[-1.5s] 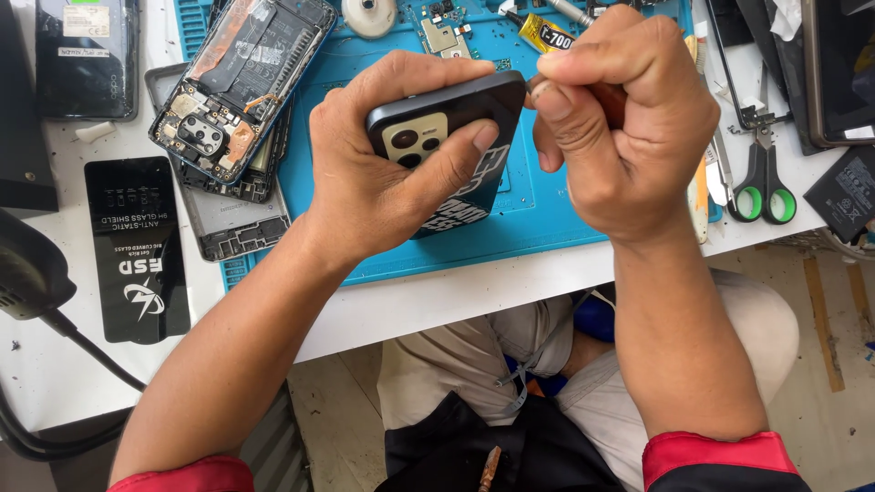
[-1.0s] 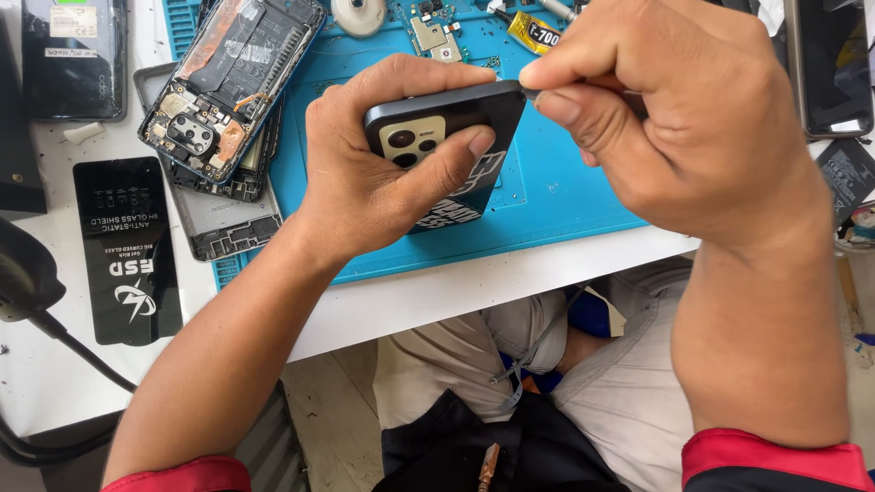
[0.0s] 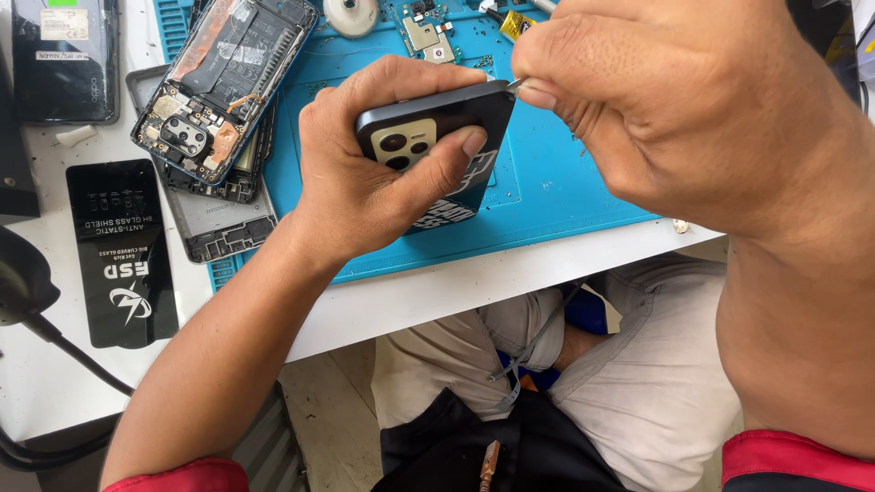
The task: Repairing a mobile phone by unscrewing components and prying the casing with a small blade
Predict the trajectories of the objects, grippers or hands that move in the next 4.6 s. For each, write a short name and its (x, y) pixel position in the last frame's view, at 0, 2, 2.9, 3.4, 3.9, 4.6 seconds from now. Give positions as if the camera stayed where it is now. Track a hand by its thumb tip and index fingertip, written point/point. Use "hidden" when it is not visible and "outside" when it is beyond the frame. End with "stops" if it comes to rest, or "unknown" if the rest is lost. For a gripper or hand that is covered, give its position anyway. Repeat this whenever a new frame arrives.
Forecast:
small orange-handled blade: (520, 85) (512, 108) (595, 68) (596, 69) (598, 73) (525, 110)
left hand: (478, 134)/(471, 84) (483, 152)/(479, 101) (493, 168)/(478, 107) (493, 165)/(478, 105) (494, 164)/(479, 103) (488, 151)/(472, 97)
right hand: (532, 55)/(550, 95) (736, 110)/(740, 121) (522, 115)/(528, 133) (524, 113)/(529, 132) (530, 113)/(537, 129) (532, 103)/(538, 111)

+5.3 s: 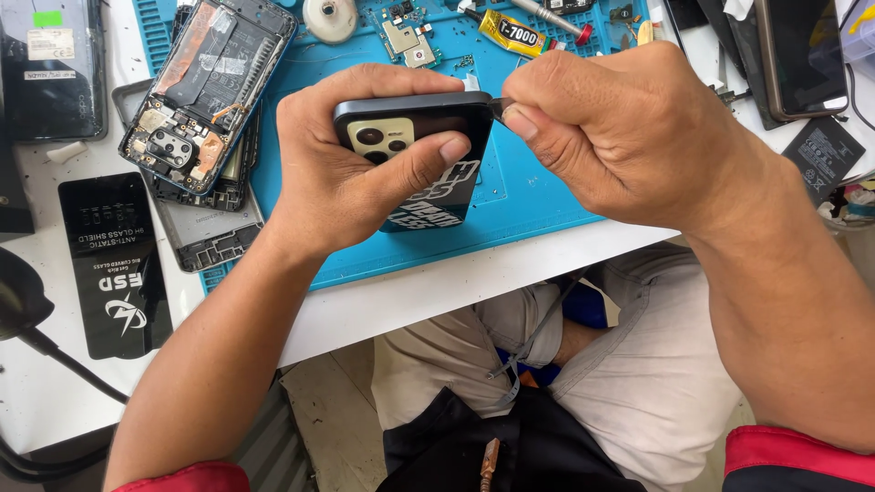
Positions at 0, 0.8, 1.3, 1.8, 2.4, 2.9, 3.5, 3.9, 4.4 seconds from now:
black smartphone with white lettering: (417, 152) (419, 154) (449, 167) (471, 169) (476, 193) (463, 206) (472, 192) (479, 181) (477, 190)
small orange-handled blade: (500, 107) (500, 116) (490, 104) hidden hidden (660, 102) (611, 160) stops
left hand: (464, 144)/(448, 88) (465, 148)/(447, 93) (483, 116)/(467, 89) (484, 85)/(473, 84) (509, 140)/(483, 96) (451, 161)/(478, 87) (446, 149)/(463, 121) (489, 133)/(461, 123) (471, 143)/(468, 128)
right hand: (520, 109)/(522, 119) (526, 121)/(528, 119) (543, 91)/(544, 121) (524, 98)/(552, 123) (528, 102)/(520, 101) (675, 86)/(667, 109) (721, 138)/(735, 117) (765, 158)/(767, 148) (610, 5)/(648, 7)

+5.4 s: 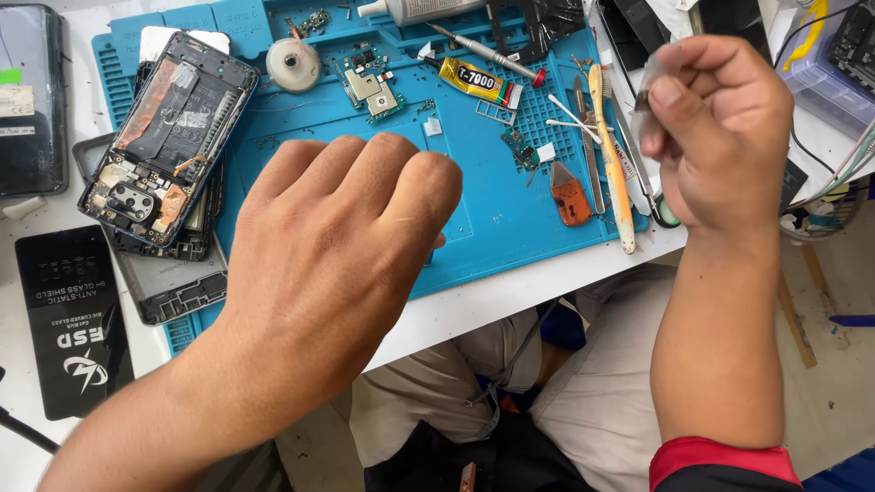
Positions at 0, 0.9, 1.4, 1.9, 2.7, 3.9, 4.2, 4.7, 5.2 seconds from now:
thin translucent plastic pry sheet: (647, 98) (645, 155) (637, 180) (634, 190) (630, 196) (624, 193) (627, 170) (628, 175) (612, 176)
left hand: (420, 209)/(418, 205) (473, 217)/(420, 202) (468, 201)/(422, 202) (458, 193)/(421, 205) (467, 204)/(421, 206) (464, 199)/(422, 208) (464, 205)/(424, 206) (459, 202)/(420, 208) (451, 196)/(418, 204)
right hand: (653, 81)/(665, 64) (657, 141)/(673, 122) (636, 166)/(666, 145) (639, 181)/(661, 159) (634, 183)/(663, 137) (655, 182)/(628, 155) (627, 180)/(639, 162) (635, 184)/(637, 196) (616, 187)/(600, 169)

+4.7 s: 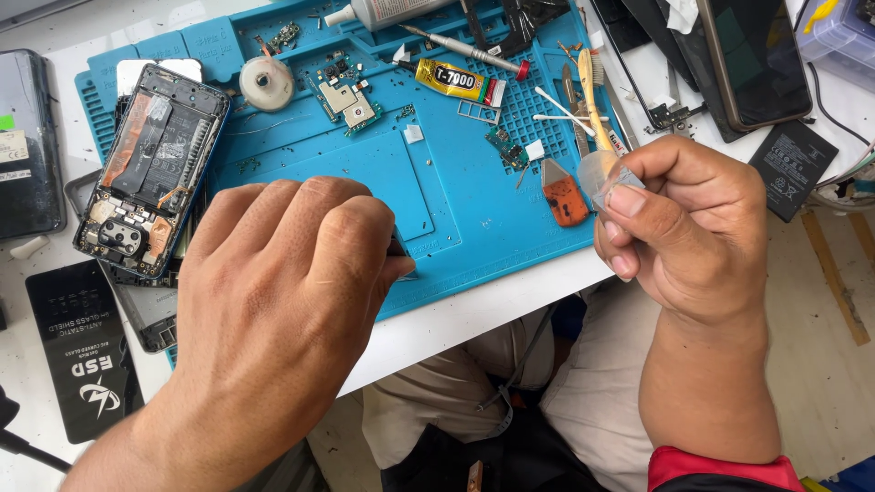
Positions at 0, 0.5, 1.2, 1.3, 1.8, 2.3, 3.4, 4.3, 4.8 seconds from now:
black smartphone with white lettering: (396, 246) (393, 244) (380, 244) (379, 248) (378, 256) (375, 249) hidden hidden hidden
thin translucent plastic pry sheet: (608, 180) (593, 181) (415, 210) (407, 208) (400, 209) (395, 196) hidden hidden hidden
left hand: (411, 233)/(370, 243) (403, 226)/(367, 239) (372, 229)/(353, 212) (374, 226)/(351, 215) (365, 228)/(352, 216) (364, 215)/(345, 216) (365, 207)/(353, 206) (354, 195)/(356, 187) (341, 182)/(358, 181)
right hand: (616, 190)/(619, 202) (596, 194)/(581, 173) (434, 221)/(422, 207) (424, 216)/(414, 208) (414, 219)/(416, 209) (409, 197)/(411, 202) (414, 195)/(453, 226) (428, 188)/(464, 223) (442, 190)/(473, 225)

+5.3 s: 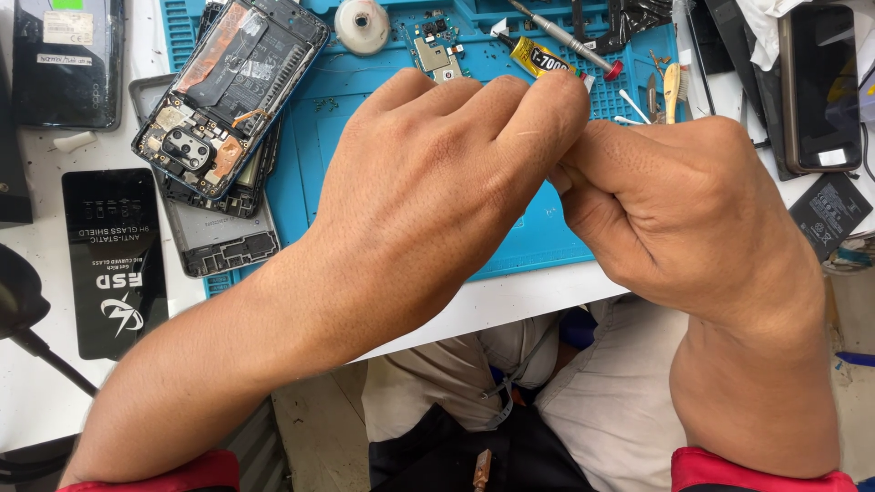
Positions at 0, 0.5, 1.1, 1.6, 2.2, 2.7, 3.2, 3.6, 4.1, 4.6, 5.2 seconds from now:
left hand: (490, 139)/(533, 128) (477, 139)/(530, 135) (483, 138)/(527, 137) (482, 145)/(527, 132) (491, 157)/(525, 145) (490, 145)/(527, 147) (505, 164)/(532, 144) (494, 158)/(529, 150) (509, 179)/(530, 146) (511, 161)/(518, 149) (503, 169)/(522, 145)
right hand: (576, 166)/(597, 202) (584, 168)/(590, 194) (584, 177)/(577, 196) (557, 178)/(579, 201) (596, 173)/(582, 180) (575, 181)/(559, 165) (580, 166)/(571, 161) (578, 170)/(570, 168) (572, 176)/(561, 166) (568, 167)/(553, 166) (568, 167)/(584, 208)

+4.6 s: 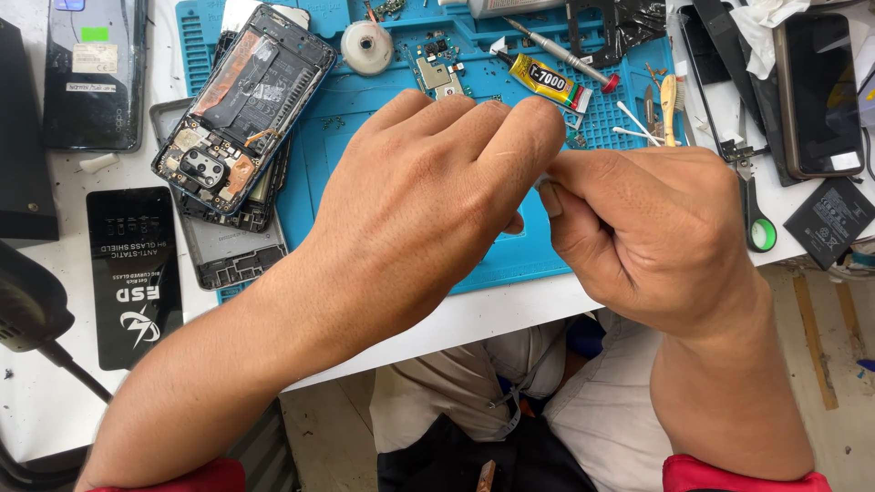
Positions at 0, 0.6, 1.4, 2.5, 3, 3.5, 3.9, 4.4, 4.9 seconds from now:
black smartphone with white lettering: hidden hidden hidden hidden hidden hidden hidden (495, 228) (476, 231)
thin translucent plastic pry sheet: (541, 179) hidden hidden (574, 216) (542, 204) hidden hidden hidden (521, 198)
left hand: (505, 176)/(509, 166) (498, 183)/(513, 162) (495, 177)/(519, 162) (496, 172)/(525, 176) (504, 184)/(511, 184) (497, 174)/(500, 180) (489, 171)/(510, 183) (542, 177)/(552, 178) (512, 187)/(536, 160)
right hand: (559, 182)/(546, 180) (560, 181)/(577, 220) (565, 185)/(554, 212) (597, 218)/(579, 234) (560, 215)/(549, 203) (541, 212)/(521, 234) (537, 216)/(526, 240) (544, 212)/(551, 232) (540, 206)/(542, 215)

